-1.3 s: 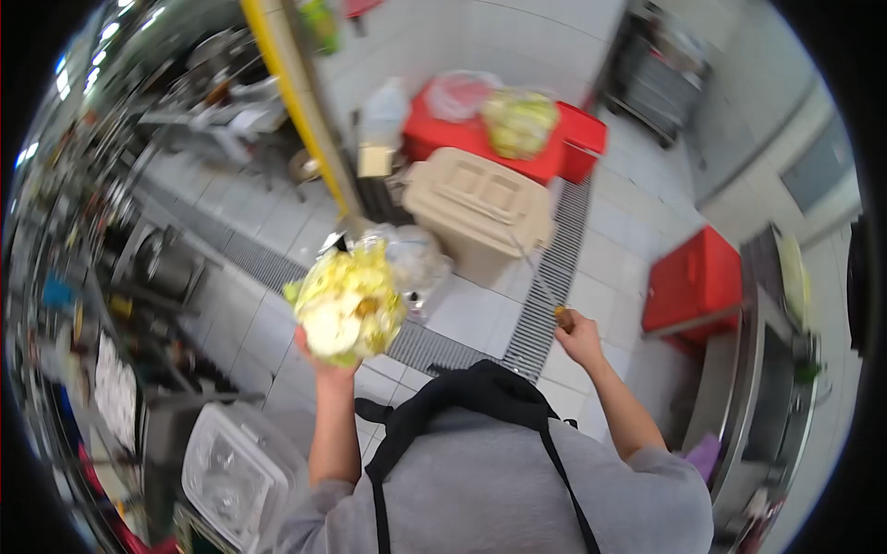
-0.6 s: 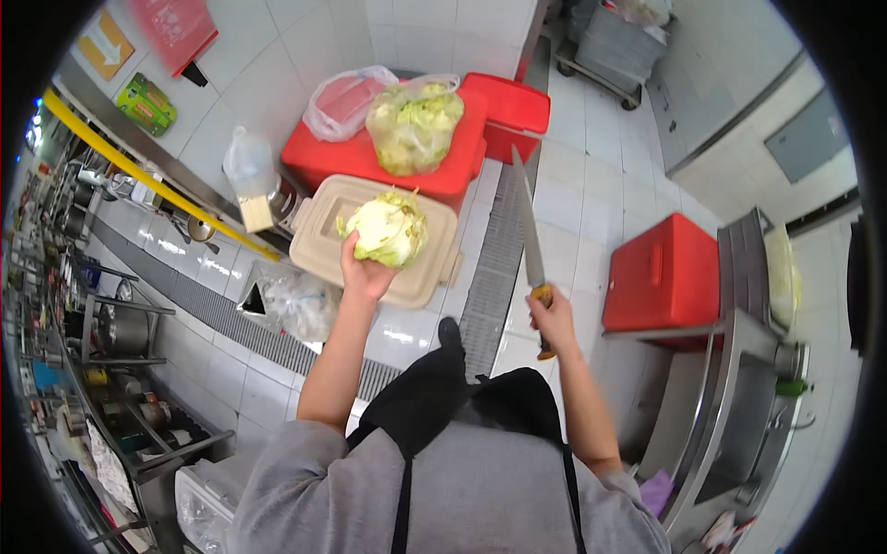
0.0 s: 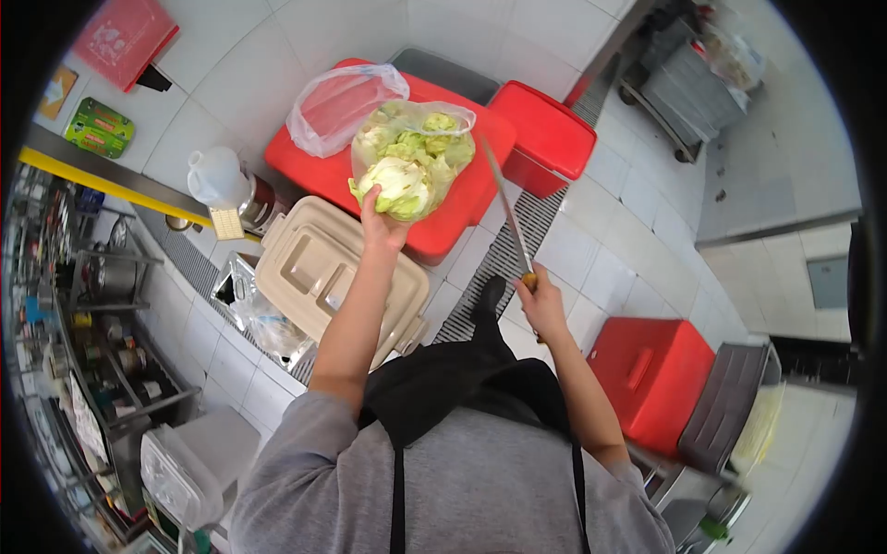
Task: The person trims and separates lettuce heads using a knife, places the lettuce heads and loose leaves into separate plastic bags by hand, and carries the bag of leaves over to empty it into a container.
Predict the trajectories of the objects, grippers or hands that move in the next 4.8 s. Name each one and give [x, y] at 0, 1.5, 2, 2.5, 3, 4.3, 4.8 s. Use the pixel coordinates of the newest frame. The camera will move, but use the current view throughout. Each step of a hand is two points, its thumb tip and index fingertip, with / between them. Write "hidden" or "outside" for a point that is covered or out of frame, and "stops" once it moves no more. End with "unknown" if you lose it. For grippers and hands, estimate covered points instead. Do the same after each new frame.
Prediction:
long knife with yellow and black handle: [514, 233] [413, 148] [405, 157] [408, 155] [412, 143] [432, 113] [411, 120]
lettuce head: [396, 187] [406, 160] [400, 172] [396, 175] [388, 166] [408, 145] [418, 134]
left hand: [374, 187]/[389, 174] [378, 152]/[397, 149] [374, 167]/[395, 160] [369, 171]/[394, 164] [367, 166]/[390, 157] [387, 147]/[378, 146] [432, 139]/[380, 143]
right hand: [515, 285]/[526, 268] [453, 171]/[449, 161] [454, 176]/[448, 160] [457, 173]/[451, 159] [457, 171]/[452, 154] [433, 150]/[439, 153] [441, 166]/[438, 161]

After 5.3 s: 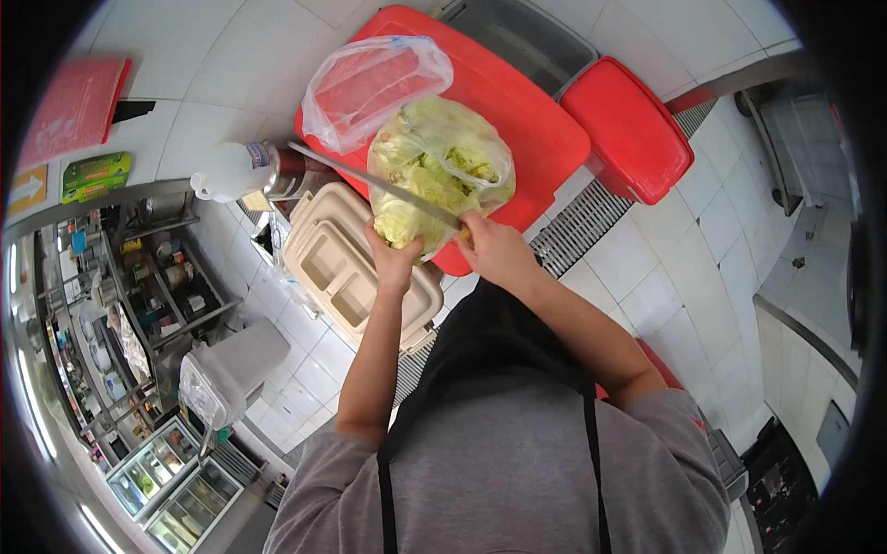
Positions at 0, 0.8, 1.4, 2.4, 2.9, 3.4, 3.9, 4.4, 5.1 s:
long knife with yellow and black handle: [407, 198] [426, 199] [444, 180] [404, 223] [484, 186] [559, 175] [523, 108] [482, 108] [482, 108]
lettuce head: [407, 222] [405, 213] [413, 218] [379, 245] [345, 178] [372, 88] [365, 79] stops
left hand: [421, 237]/[382, 215] [398, 218]/[394, 205] [391, 223]/[407, 202] [346, 259]/[373, 220] [326, 202]/[340, 169] [376, 86]/[362, 94] [355, 169]/[352, 164] [436, 181]/[432, 173] [484, 204]/[484, 204]
right hand: [462, 237]/[471, 219] [471, 239]/[479, 220] [480, 226]/[488, 213] [466, 251]/[468, 229] [500, 239]/[512, 226] [543, 236]/[556, 232] [527, 147]/[543, 122] [465, 122]/[463, 109] [481, 144]/[453, 143]

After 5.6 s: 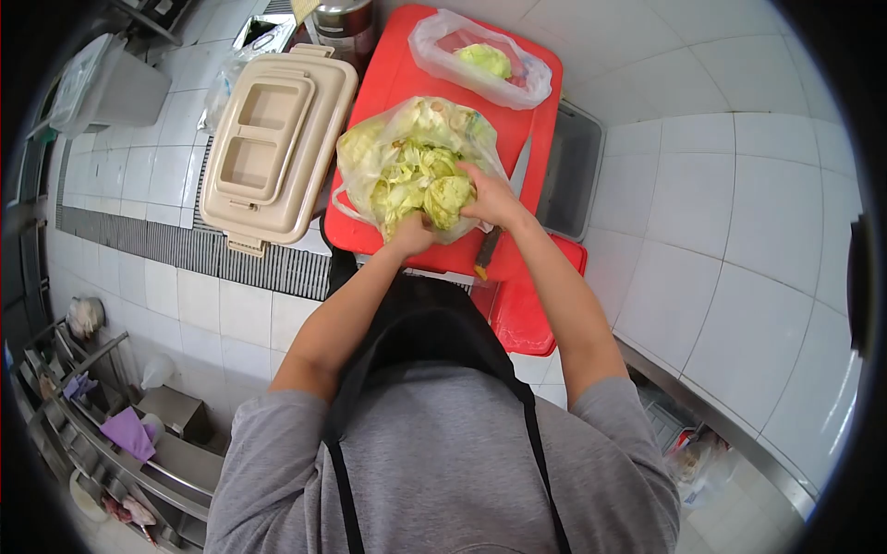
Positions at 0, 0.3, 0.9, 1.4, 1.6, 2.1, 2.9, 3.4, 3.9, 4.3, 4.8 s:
lettuce head: [446, 198] [424, 161] [423, 160] [430, 156] [438, 157] [450, 154] [424, 172] [384, 181] [333, 176] [375, 193] [366, 196]
left hand: [441, 235]/[430, 223] [419, 194]/[406, 185] [407, 174]/[400, 165] [425, 156]/[404, 138] [416, 150]/[410, 136] [419, 155]/[422, 127] [417, 182]/[395, 166] [358, 175]/[379, 177] [304, 188]/[335, 164] [350, 189]/[374, 169] [368, 208]/[355, 165]
right hand: [462, 211]/[459, 163] [438, 165]/[451, 125] [430, 170]/[450, 149] [442, 163]/[453, 145] [441, 163]/[457, 136] [485, 153]/[471, 134] [459, 167]/[437, 156] [440, 145]/[445, 137] [418, 171]/[427, 144] [391, 203]/[380, 151] [390, 195]/[387, 163]

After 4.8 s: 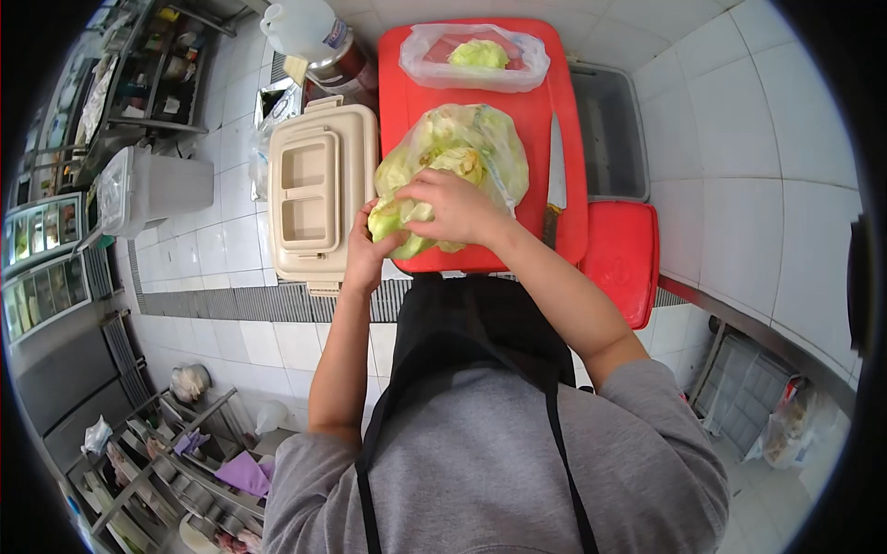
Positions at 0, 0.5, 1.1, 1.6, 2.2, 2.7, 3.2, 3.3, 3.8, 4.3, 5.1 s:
long knife with yellow and black handle: [556, 187] [556, 187] [556, 187] [558, 182] [464, 187] [429, 203] [464, 215] [464, 215] [444, 207] [474, 175] [470, 161]
lettuce head: [401, 224] [398, 235] [399, 219] [399, 204] [423, 213] [416, 218] [418, 222] [419, 222] [428, 223] [442, 218] [419, 224]
left hand: [404, 235]/[383, 200] [392, 248]/[368, 194] [383, 231]/[381, 181] [364, 208]/[394, 190] [413, 212]/[398, 196] [402, 217]/[393, 201] [401, 227]/[399, 207] [404, 230]/[399, 209] [422, 237]/[416, 218] [429, 241]/[417, 209] [420, 230]/[418, 212]
right hand: [415, 220]/[403, 192] [418, 221]/[403, 201] [437, 192]/[433, 186] [541, 199]/[565, 184] [505, 228]/[519, 218] [476, 237]/[491, 223] [509, 246]/[520, 239] [507, 248]/[519, 241] [492, 238]/[504, 230] [489, 238]/[500, 229] [451, 223]/[454, 210]

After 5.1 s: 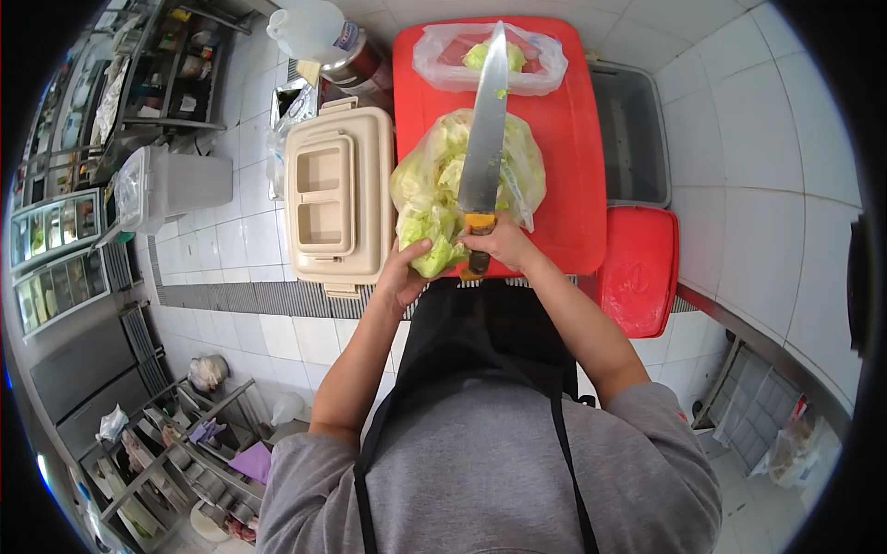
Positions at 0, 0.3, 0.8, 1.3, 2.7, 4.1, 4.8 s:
long knife with yellow and black handle: [482, 173] [441, 196] [445, 217] [482, 207] [459, 194] [567, 178] [558, 174]
lettuce head: [430, 237] [422, 226] [435, 237] [419, 227] [431, 237] [442, 75] [442, 75]
left hand: [430, 245]/[430, 224] [430, 242]/[406, 212] [443, 249]/[423, 220] [398, 239]/[415, 220] [406, 230]/[448, 223] [482, 157]/[487, 139] [463, 236]/[459, 220]
right hand: [462, 237]/[465, 223] [476, 238]/[491, 226] [492, 254]/[502, 245] [519, 255]/[530, 246] [495, 237]/[508, 229] [564, 217]/[581, 210] [489, 206]/[483, 170]

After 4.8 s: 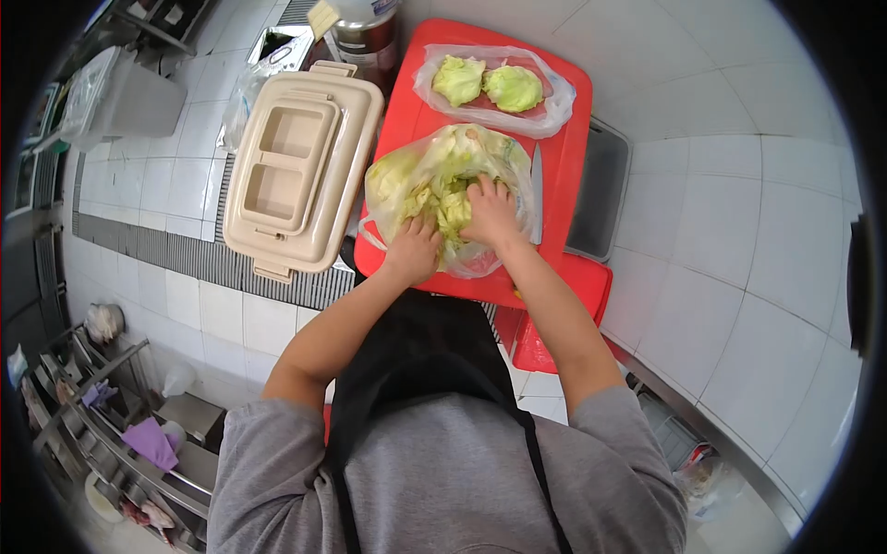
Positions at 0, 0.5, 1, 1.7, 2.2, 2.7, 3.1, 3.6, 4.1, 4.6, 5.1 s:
lettuce head: [464, 208] [499, 208] [453, 207] [452, 223] [458, 218] [459, 220] [452, 216] [437, 213] [413, 212] [477, 205] [464, 210]
left hand: [435, 252]/[434, 234] [456, 238]/[451, 203] [448, 245]/[439, 203] [425, 228]/[420, 223] [440, 211]/[433, 212] [464, 248]/[438, 196] [462, 255]/[437, 182] [421, 227]/[430, 202] [396, 198]/[412, 188] [473, 237]/[451, 180] [464, 235]/[448, 183]
right hand: [471, 230]/[478, 193] [507, 215]/[511, 191] [482, 215]/[474, 193] [481, 219]/[483, 207] [467, 232]/[485, 193] [477, 210]/[473, 200] [462, 198]/[466, 185] [483, 189]/[480, 203] [476, 220]/[497, 195] [506, 208]/[493, 180] [476, 237]/[485, 201]

